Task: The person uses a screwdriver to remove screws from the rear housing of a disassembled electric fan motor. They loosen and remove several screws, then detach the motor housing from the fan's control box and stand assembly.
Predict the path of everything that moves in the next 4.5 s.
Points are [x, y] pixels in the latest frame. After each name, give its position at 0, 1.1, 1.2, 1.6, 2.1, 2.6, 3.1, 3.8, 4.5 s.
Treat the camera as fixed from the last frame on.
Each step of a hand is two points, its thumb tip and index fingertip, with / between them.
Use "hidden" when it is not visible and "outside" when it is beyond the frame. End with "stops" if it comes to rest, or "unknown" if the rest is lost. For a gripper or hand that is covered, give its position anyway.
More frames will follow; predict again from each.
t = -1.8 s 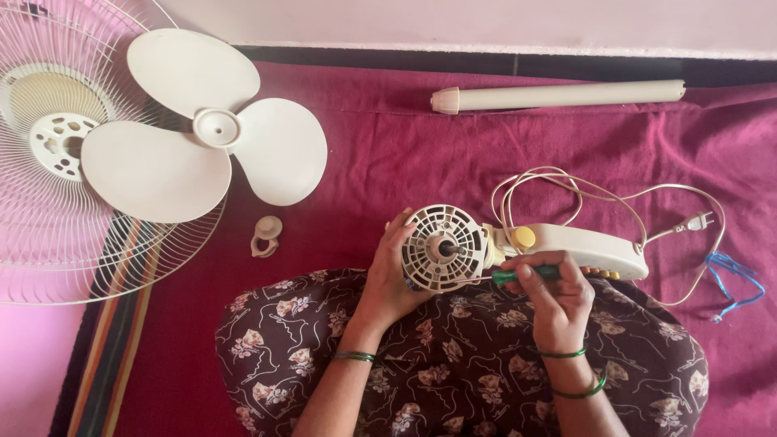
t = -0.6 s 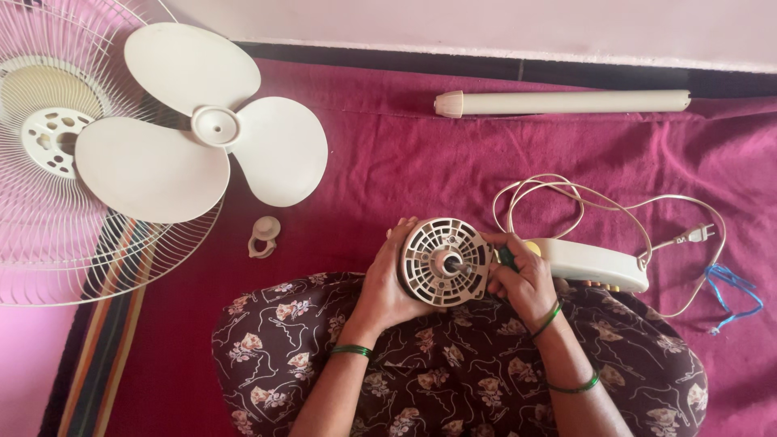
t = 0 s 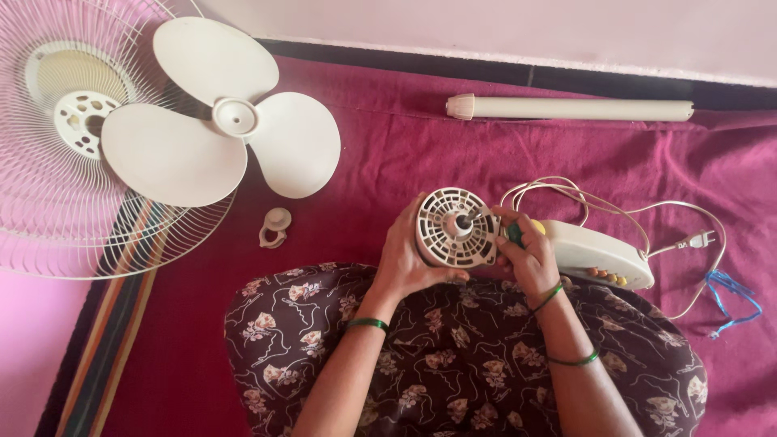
green-handled screwdriver: [512, 231] [558, 248] [523, 238] [474, 239] [501, 234] [574, 210] [473, 238] [465, 238] [462, 238]
white fan motor with attached control box: [459, 228] [458, 246] stops
left hand: [466, 283]/[427, 195] [469, 298]/[429, 209] [470, 297]/[430, 210] [470, 302]/[432, 212] stops
right hand: [499, 239]/[496, 210] [597, 233]/[608, 229] [549, 219]/[572, 212] [484, 228]/[497, 222] [529, 226]/[538, 217] [593, 225]/[598, 219] [505, 244]/[482, 231] [501, 244]/[470, 228] [497, 248]/[464, 228]

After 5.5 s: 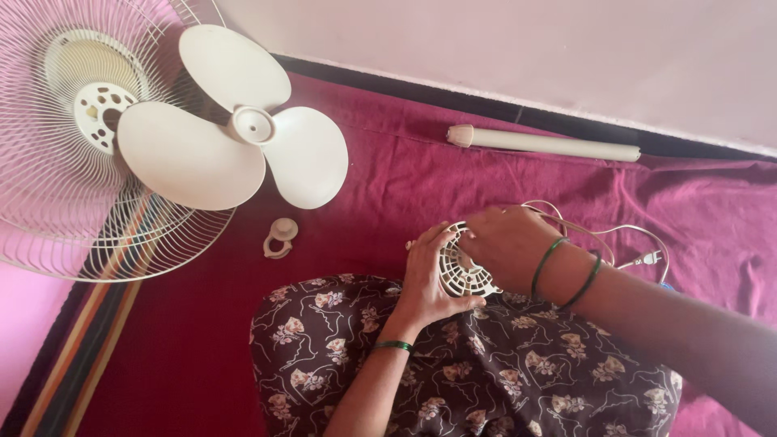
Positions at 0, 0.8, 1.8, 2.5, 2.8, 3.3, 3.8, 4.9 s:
right hand: [486, 262]/[468, 244] [473, 255]/[479, 249] [489, 285]/[488, 280] [475, 268]/[480, 259] [483, 274]/[487, 263] [469, 265]/[479, 262] [486, 277]/[480, 265] [468, 258]/[474, 254]

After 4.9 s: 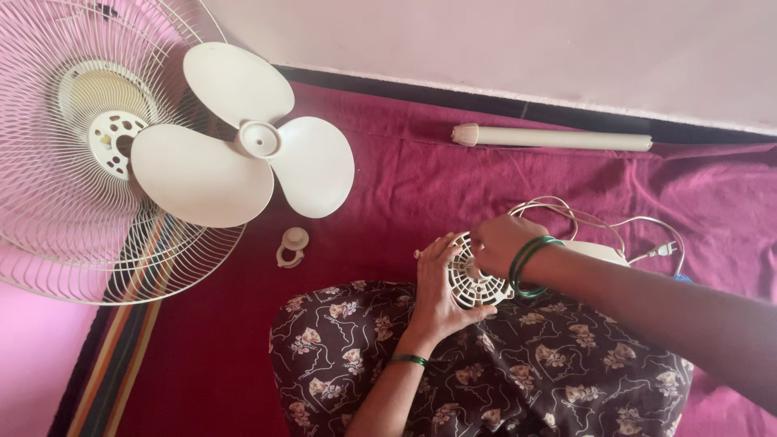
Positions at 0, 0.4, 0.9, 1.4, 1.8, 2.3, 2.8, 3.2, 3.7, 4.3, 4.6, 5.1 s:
left hand: [495, 312]/[459, 246] [492, 311]/[459, 245] [483, 302]/[460, 249] [464, 269]/[466, 269] [478, 286]/[459, 246] [479, 286]/[463, 252] [476, 289]/[462, 257] [484, 297]/[464, 261] [467, 277]/[466, 276] [479, 289]/[461, 263] [467, 274]/[464, 274] [479, 291]/[457, 255]
right hand: [472, 262]/[478, 256] [492, 294]/[492, 281] [465, 264]/[480, 263] [495, 291]/[479, 264] [488, 286]/[495, 272] [479, 286]/[480, 271] [480, 294]/[479, 284] [472, 264]/[479, 267] [489, 293]/[483, 272] [468, 266]/[475, 273] [481, 276]/[480, 268] [486, 296]/[477, 272]

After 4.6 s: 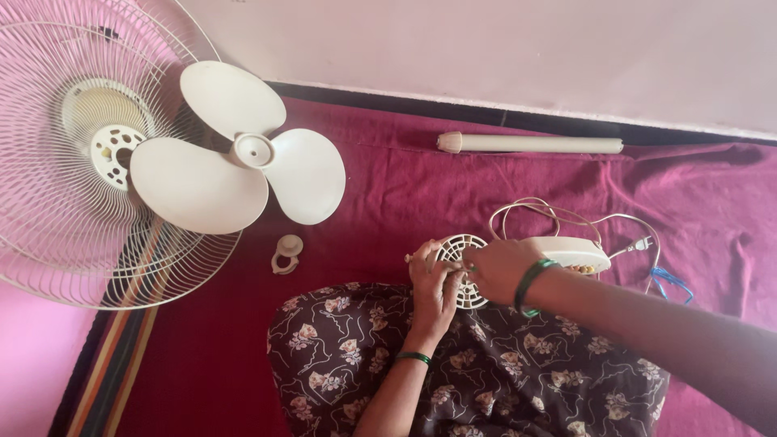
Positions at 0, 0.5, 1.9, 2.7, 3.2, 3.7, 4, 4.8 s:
green-handled screwdriver: [464, 268] hidden hidden hidden [513, 299] hidden hidden [515, 277]
left hand: [464, 271]/[461, 271] [475, 287]/[454, 253] [494, 311]/[457, 255] [493, 305]/[461, 256] [492, 306]/[456, 252] [491, 309]/[456, 255] stops
right hand: [477, 273]/[476, 266] [483, 291]/[473, 268] [521, 316]/[499, 294] [509, 309]/[500, 302] [513, 305]/[505, 295] [534, 296]/[516, 278] [525, 299]/[512, 273] [524, 289]/[515, 266]

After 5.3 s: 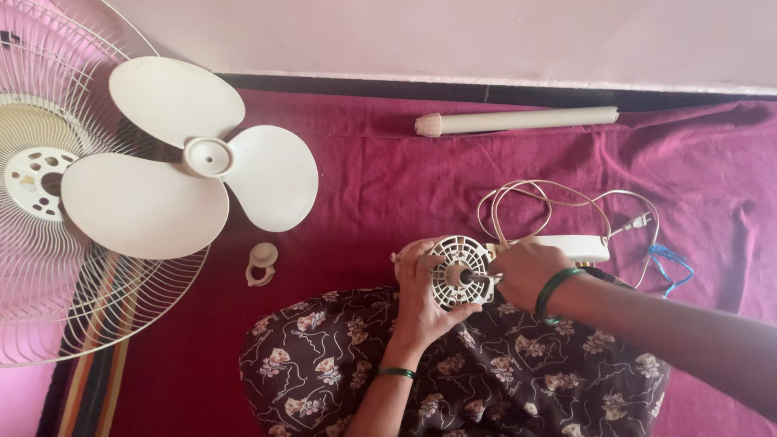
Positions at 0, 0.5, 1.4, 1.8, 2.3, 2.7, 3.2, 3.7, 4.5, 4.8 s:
green-handled screwdriver: [493, 278] [504, 276] [482, 250] [485, 251] [488, 252] [489, 250] [491, 250] [490, 249] [489, 247] [494, 253]
right hand: [509, 280]/[497, 277] [502, 286]/[495, 276] [498, 274]/[482, 258] [496, 275]/[483, 256] [507, 277]/[477, 249] [506, 276]/[478, 247] [507, 275]/[478, 247] [494, 277]/[485, 256] [485, 256]/[485, 247] [490, 272]/[488, 264]

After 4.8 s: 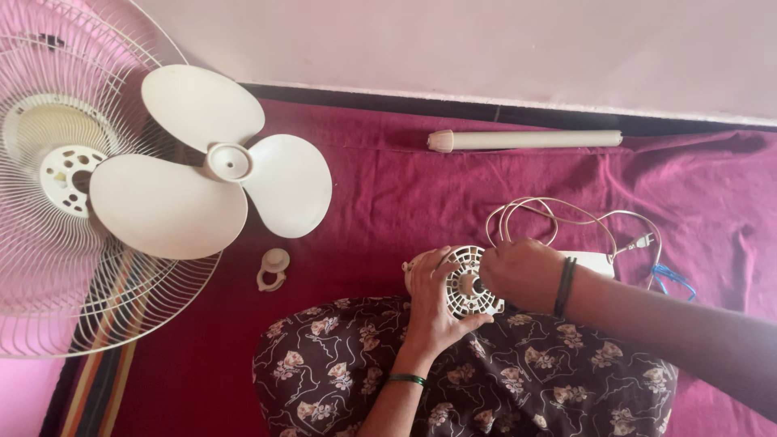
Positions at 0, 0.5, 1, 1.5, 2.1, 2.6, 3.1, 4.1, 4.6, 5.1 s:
green-handled screwdriver: [505, 262] [513, 271] [507, 268] [501, 264] [505, 265] [507, 266] hidden hidden hidden [513, 288]
right hand: [502, 280]/[500, 272] [500, 262]/[490, 271] [493, 282]/[492, 272] [489, 260]/[491, 266] [500, 287]/[493, 274] [490, 253]/[484, 261] [492, 283]/[476, 275] [504, 283]/[485, 263] [487, 254]/[491, 255] [499, 275]/[488, 275]

